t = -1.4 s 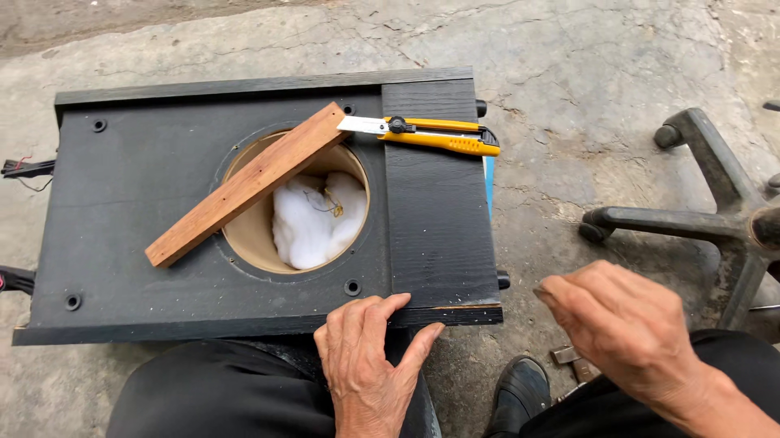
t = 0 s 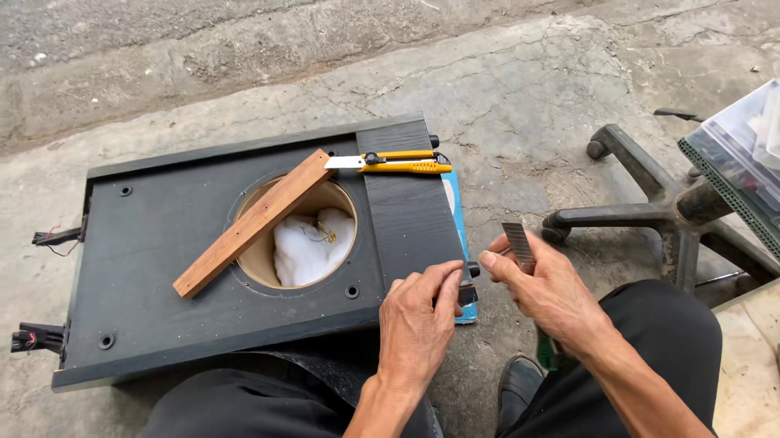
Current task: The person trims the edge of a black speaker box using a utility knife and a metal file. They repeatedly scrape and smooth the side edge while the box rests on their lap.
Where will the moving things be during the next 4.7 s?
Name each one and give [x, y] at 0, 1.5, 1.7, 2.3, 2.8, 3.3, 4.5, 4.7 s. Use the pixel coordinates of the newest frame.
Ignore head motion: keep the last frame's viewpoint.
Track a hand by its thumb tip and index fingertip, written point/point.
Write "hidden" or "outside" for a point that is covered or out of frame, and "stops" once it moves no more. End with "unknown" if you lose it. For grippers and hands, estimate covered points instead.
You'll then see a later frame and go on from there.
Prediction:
green snap-off utility knife: [536, 304] [513, 233] [517, 249] [505, 245] [507, 245] [510, 246] [510, 244] [504, 245]
left hand: [458, 277]/[463, 267] [428, 299]/[434, 285] [426, 298]/[435, 287] [409, 300]/[413, 297] [410, 297]/[414, 295] [416, 297]/[417, 292] [410, 295]/[410, 293] [405, 297]/[407, 296]
right hand: [485, 258]/[489, 262] [452, 261]/[454, 264] [452, 273]/[455, 275] [447, 270]/[456, 264] [445, 272]/[457, 265] [447, 275]/[461, 269] [443, 275]/[458, 268] [437, 277]/[452, 271]

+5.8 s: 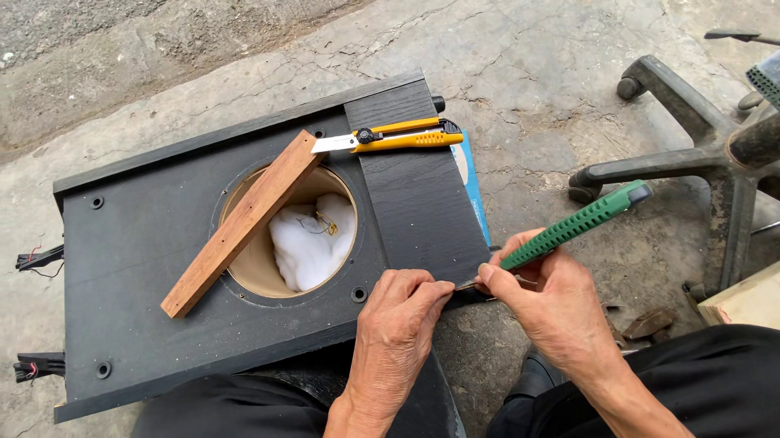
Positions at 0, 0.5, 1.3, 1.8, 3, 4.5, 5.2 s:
green snap-off utility knife: [564, 231] [572, 223] [601, 216] [732, 213] [670, 242] hidden hidden
left hand: [448, 294]/[450, 286] [455, 290]/[458, 284] [473, 285]/[480, 283] [579, 254]/[583, 210] [441, 288]/[444, 290] [423, 239]/[411, 200] [440, 262]/[431, 215]
right hand: [483, 270]/[500, 262] [495, 264]/[506, 262] [520, 257]/[535, 257] [654, 209]/[666, 220] [520, 276]/[497, 269] outside outside

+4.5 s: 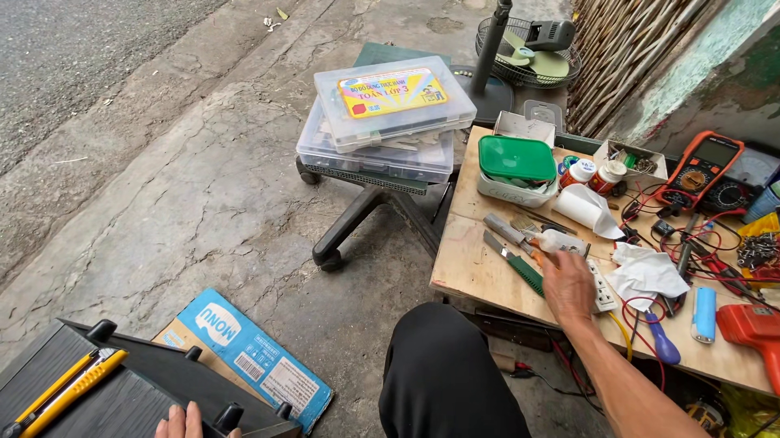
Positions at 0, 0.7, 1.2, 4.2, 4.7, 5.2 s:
dark green-handled knife with pointed blade: [518, 265] [513, 258] [455, 246] [321, 165] stops
clear plastic case with yellow label: [394, 97] [394, 97] [394, 97] [394, 97] [356, 144] [335, 164]
flat metal file: hidden hidden hidden hidden [433, 122] [368, 194]
left hand: [232, 420]/[190, 401] [246, 437]/[202, 408] [250, 435]/[209, 411] unknown
right hand: [545, 260]/[549, 262] [531, 276]/[535, 257] [455, 263]/[464, 248] [373, 280]/[378, 288] [417, 135]/[430, 150] [370, 207]/[379, 173]

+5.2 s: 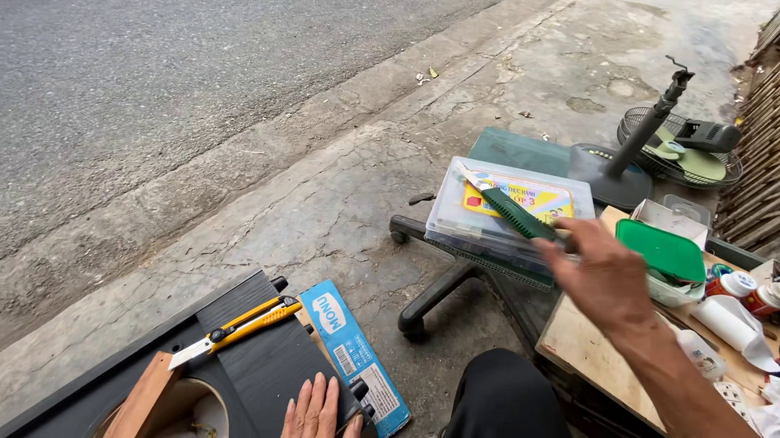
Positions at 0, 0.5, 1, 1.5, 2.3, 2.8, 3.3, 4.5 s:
clear plastic case with yellow label: [517, 204] [512, 208] [472, 203] stops
flat metal file: [539, 237] [457, 290] [357, 355] [354, 355] [401, 316] [388, 365] [378, 398] [368, 387]
left hand: [361, 416]/[338, 381] [356, 415]/[332, 379] [335, 421]/[324, 385] outside/[345, 433] outside/[279, 417] outside outside outside
right hand: [538, 247]/[554, 222] [450, 221]/[444, 217] [353, 352]/[345, 375] [355, 339]/[348, 348] [361, 351]/[365, 347] [354, 418]/[354, 402] outside/[340, 431] [347, 427]/[341, 423]

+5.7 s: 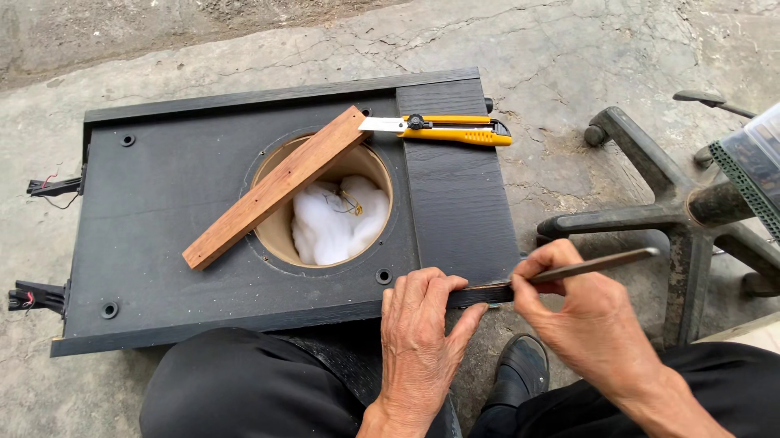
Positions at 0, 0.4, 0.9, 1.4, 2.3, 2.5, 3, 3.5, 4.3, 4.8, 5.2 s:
flat metal file: [573, 270] [580, 289] [558, 276] [579, 275] [570, 288] [559, 290] [669, 281] [592, 282] [586, 289] [621, 289] [597, 281]
right hand: [519, 283]/[521, 280] [510, 292]/[518, 286] [496, 285]/[497, 279] [509, 282]/[524, 276] [501, 288]/[515, 283] [502, 286]/[513, 281] [569, 276]/[590, 275] [515, 284]/[529, 282] [523, 285]/[534, 279] [531, 284]/[545, 285] [516, 282]/[528, 282]

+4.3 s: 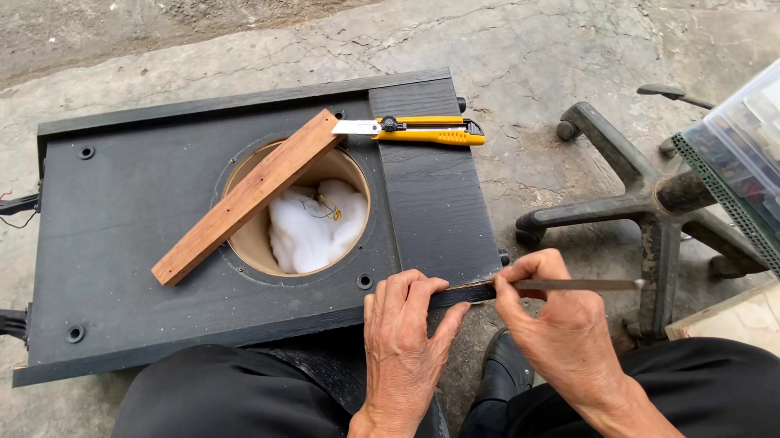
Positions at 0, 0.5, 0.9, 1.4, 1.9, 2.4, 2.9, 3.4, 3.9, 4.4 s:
flat metal file: [563, 285] [596, 283] [573, 276] [620, 268] [579, 280] [643, 268] [573, 278] [582, 275] [539, 274] [537, 277]
left hand: [464, 307]/[443, 288] [461, 306]/[442, 290] [462, 305]/[442, 287] [462, 306]/[442, 288] [462, 305]/[442, 287] [462, 305]/[442, 287] [462, 304]/[447, 288] [461, 307]/[445, 292] [443, 310]/[424, 295] [443, 311]/[422, 296]
right hand: [502, 283]/[513, 277] [510, 282]/[524, 283] [495, 281]/[507, 281] [543, 270]/[556, 269] [503, 280]/[515, 280] [549, 266]/[568, 265] [497, 280]/[509, 279] [514, 277]/[530, 276] [469, 284]/[477, 282] [473, 286]/[484, 281]

